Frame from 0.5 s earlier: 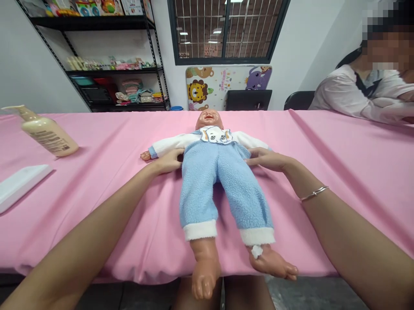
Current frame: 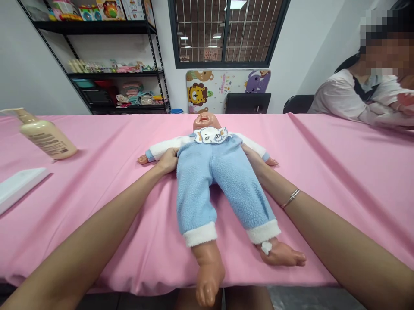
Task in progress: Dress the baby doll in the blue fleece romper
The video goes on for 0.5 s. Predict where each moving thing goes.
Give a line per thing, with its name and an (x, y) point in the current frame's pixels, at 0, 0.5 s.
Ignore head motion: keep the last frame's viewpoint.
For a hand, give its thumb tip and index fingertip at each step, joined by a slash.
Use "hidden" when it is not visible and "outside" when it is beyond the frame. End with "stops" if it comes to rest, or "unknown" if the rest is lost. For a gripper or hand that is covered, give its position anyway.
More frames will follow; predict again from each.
left hand: (184, 160)/(184, 160) (186, 140)/(178, 149)

